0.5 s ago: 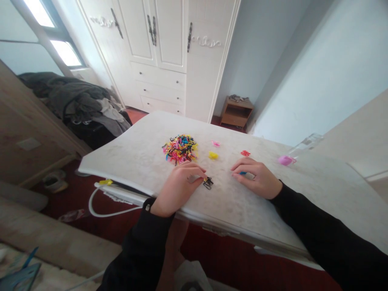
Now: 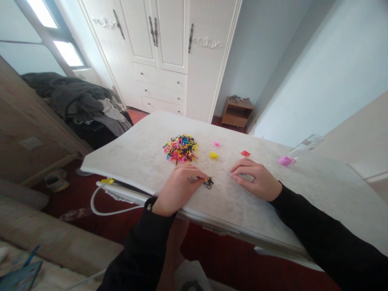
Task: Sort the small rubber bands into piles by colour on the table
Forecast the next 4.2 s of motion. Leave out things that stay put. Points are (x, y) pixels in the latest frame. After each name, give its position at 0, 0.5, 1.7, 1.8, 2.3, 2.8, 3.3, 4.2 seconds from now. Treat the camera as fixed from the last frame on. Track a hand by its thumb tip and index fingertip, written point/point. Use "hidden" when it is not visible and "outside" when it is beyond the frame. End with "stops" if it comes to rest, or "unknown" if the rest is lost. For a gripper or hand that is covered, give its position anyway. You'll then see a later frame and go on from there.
left hand: (204, 178)/(209, 182) (204, 178)/(208, 182) (203, 175)/(206, 177) (200, 175)/(203, 176) (201, 175)/(205, 176) (206, 178)/(209, 180) (205, 176)/(210, 178) (206, 173)/(205, 175)
right hand: (234, 176)/(232, 181) (234, 177)/(232, 182) (234, 180)/(232, 185) (234, 180)/(232, 185) (233, 181)/(232, 186) (226, 195)/(215, 184) (220, 197)/(208, 183) (223, 188)/(209, 179)

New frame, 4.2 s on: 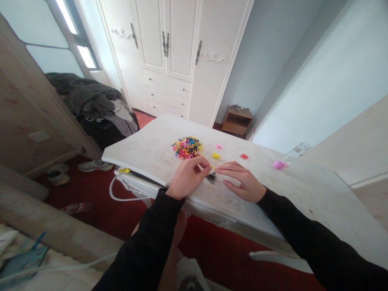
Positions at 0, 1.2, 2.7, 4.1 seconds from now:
left hand: (211, 168)/(209, 170) (194, 157)/(195, 158) (190, 157)/(192, 148) (192, 159)/(192, 152)
right hand: (224, 181)/(213, 173) (231, 167)/(226, 164) (231, 175)/(228, 177) (230, 178)/(227, 180)

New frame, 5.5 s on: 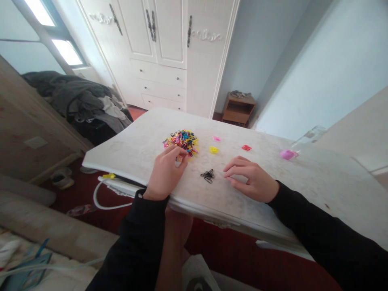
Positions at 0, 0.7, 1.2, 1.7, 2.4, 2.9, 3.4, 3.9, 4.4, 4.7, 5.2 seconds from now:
blue rubber band: hidden (212, 171) (213, 170) (212, 170) (211, 169) (243, 154) (246, 162) (244, 165) hidden hidden hidden
left hand: (184, 156)/(188, 156) (207, 174)/(210, 177) (209, 173)/(210, 174) (206, 169)/(208, 169) (208, 172)/(213, 165) (208, 171)/(210, 161) (207, 170)/(209, 162) (206, 170)/(209, 163) (177, 154)/(178, 149) (178, 157)/(177, 150) (170, 157)/(175, 151)
right hand: (229, 178)/(226, 182) (228, 183)/(221, 180) (227, 185)/(215, 177) (225, 186)/(214, 178) (225, 192)/(210, 176) (250, 151)/(245, 159) (248, 152)/(247, 162) (247, 155)/(245, 161) (240, 161)/(239, 167) stops

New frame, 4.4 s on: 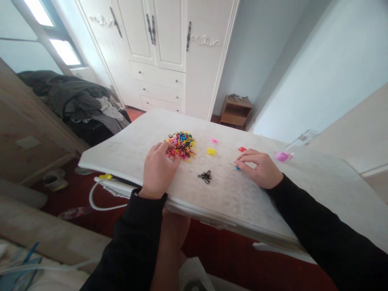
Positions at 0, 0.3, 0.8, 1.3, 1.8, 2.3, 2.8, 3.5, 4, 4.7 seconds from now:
red rubber band: hidden hidden hidden hidden hidden hidden hidden hidden (197, 160) (220, 177)
left hand: (175, 156)/(175, 150) (176, 159)/(174, 152) (168, 158)/(173, 152) (167, 156)/(171, 149) (165, 155)/(171, 148) (165, 155)/(171, 148) (167, 155)/(170, 148) (173, 155)/(178, 148) (193, 160)/(194, 159) (216, 179)/(217, 176)
right hand: (236, 162)/(236, 169) (236, 163)/(235, 171) (235, 164)/(235, 171) (235, 164)/(235, 172) (235, 165)/(234, 173) (234, 166)/(233, 174) (233, 167)/(232, 175) (232, 170)/(231, 178) (229, 173)/(224, 172) (228, 178)/(226, 180)

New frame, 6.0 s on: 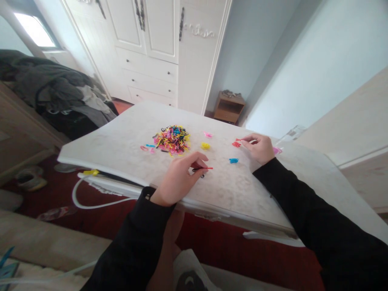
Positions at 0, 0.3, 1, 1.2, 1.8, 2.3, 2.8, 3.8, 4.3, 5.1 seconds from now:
red rubber band: (209, 168) (209, 168) (209, 168) (209, 168) (209, 168) (238, 140) (237, 143) hidden hidden hidden
right hand: (240, 141)/(240, 141) (238, 143)/(239, 143) (226, 162)/(221, 160) (220, 183)/(210, 177) (222, 181)/(210, 171) (242, 142)/(239, 139) (240, 144)/(238, 142) (219, 186)/(206, 176) (221, 186)/(208, 173) (221, 185)/(209, 175)

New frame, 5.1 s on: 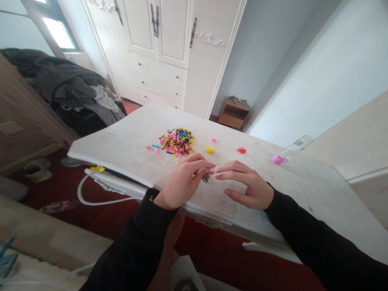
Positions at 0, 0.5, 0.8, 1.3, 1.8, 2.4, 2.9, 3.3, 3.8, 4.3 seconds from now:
pink rubber band: (213, 170) (213, 169) (212, 168) (215, 139) (216, 137) (216, 138) hidden hidden hidden hidden
left hand: (207, 167)/(216, 170) (207, 171)/(217, 177) (208, 169)/(216, 173) (211, 144)/(211, 141) (212, 136)/(215, 133) (169, 131)/(171, 131) (175, 141)/(179, 139) (177, 135)/(176, 137) (175, 133)/(174, 134) (175, 134)/(174, 135)
right hand: (225, 191)/(214, 180) (229, 183)/(220, 177) (229, 182)/(222, 177) (236, 165)/(232, 166) (240, 160)/(237, 164) (237, 160)/(235, 164) (234, 164)/(232, 167) (233, 165)/(231, 167) stops

